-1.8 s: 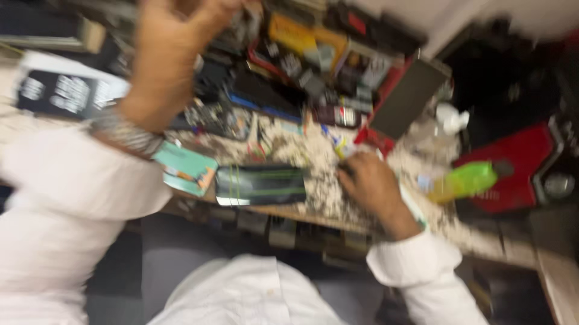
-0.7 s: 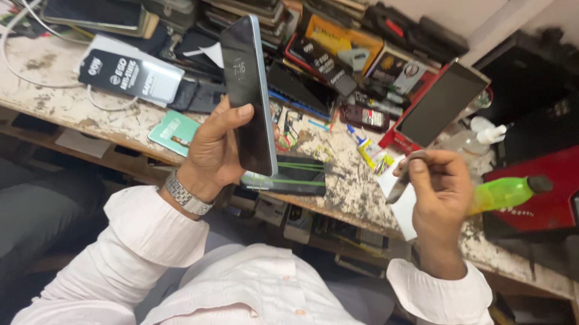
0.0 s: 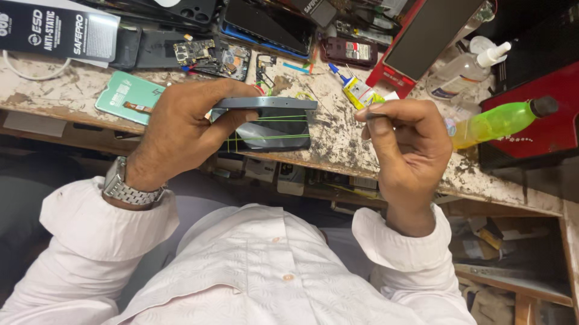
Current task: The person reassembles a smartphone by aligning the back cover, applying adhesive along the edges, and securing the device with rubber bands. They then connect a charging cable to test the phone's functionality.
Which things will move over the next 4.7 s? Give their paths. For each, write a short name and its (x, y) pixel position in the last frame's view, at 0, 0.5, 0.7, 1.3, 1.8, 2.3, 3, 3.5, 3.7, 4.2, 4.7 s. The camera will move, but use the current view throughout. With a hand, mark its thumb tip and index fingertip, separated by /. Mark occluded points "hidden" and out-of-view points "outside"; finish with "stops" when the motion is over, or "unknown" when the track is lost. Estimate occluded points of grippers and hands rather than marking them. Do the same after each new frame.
light blue smartphone: (265, 104) (267, 94) (280, 110) (254, 88) (249, 108) (316, 196) (299, 220) (308, 217) (309, 219) (317, 230) (315, 234)
flat metal pry tool: (372, 120) (359, 112) (360, 96) (335, 86) (322, 105) hidden hidden hidden hidden hidden hidden
key ring with brown fob: hidden hidden hidden hidden hidden hidden (312, 266) (310, 260) (313, 263) (320, 276) (311, 275)
left hand: (253, 114)/(256, 95) (256, 117)/(254, 103) (250, 124)/(245, 114) (256, 76)/(266, 72) (230, 90)/(250, 90) (310, 200)/(327, 179) (301, 216)/(301, 210) (306, 212)/(310, 217) (308, 214)/(312, 220) (317, 231)/(318, 231) (317, 240)/(310, 232)
right hand: (376, 119)/(380, 118) (365, 102)/(372, 100) (356, 102)/(366, 99) (330, 87)/(332, 84) (339, 123)/(344, 116) (309, 255)/(312, 246) (309, 285)/(315, 274) (309, 267)/(309, 258) (315, 270)/(317, 261) (325, 285)/(328, 289) (317, 282)/(317, 285)

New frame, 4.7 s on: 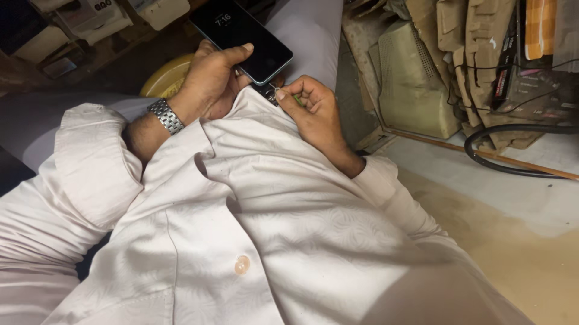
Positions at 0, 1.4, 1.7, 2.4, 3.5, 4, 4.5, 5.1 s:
light blue smartphone: (241, 38) outside hidden hidden hidden hidden hidden hidden
left hand: (246, 45)/(235, 41) outside unknown
right hand: (280, 93)/(282, 97) (309, 16)/(316, 12) unknown

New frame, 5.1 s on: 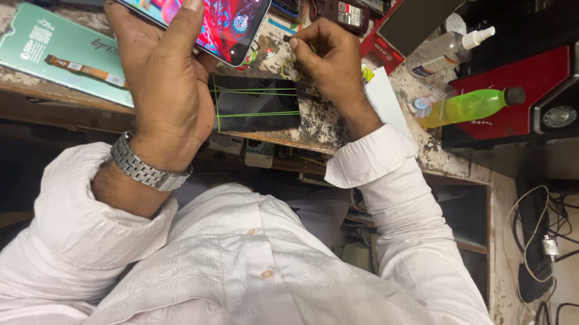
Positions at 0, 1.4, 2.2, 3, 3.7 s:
light blue smartphone: (210, 20) (229, 39) (229, 44) (219, 44) (235, 31)
small SIM card tray: hidden (292, 51) (308, 16) (321, 23) (269, 46)
left hand: (190, 1)/outside (215, 22)/outside (230, 36)/outside (211, 25)/(199, 0) (259, 51)/(261, 45)
right hand: (294, 41)/(297, 42) (298, 42)/(298, 45) (324, 14)/(322, 14) (331, 22)/(332, 32) (283, 41)/(284, 48)

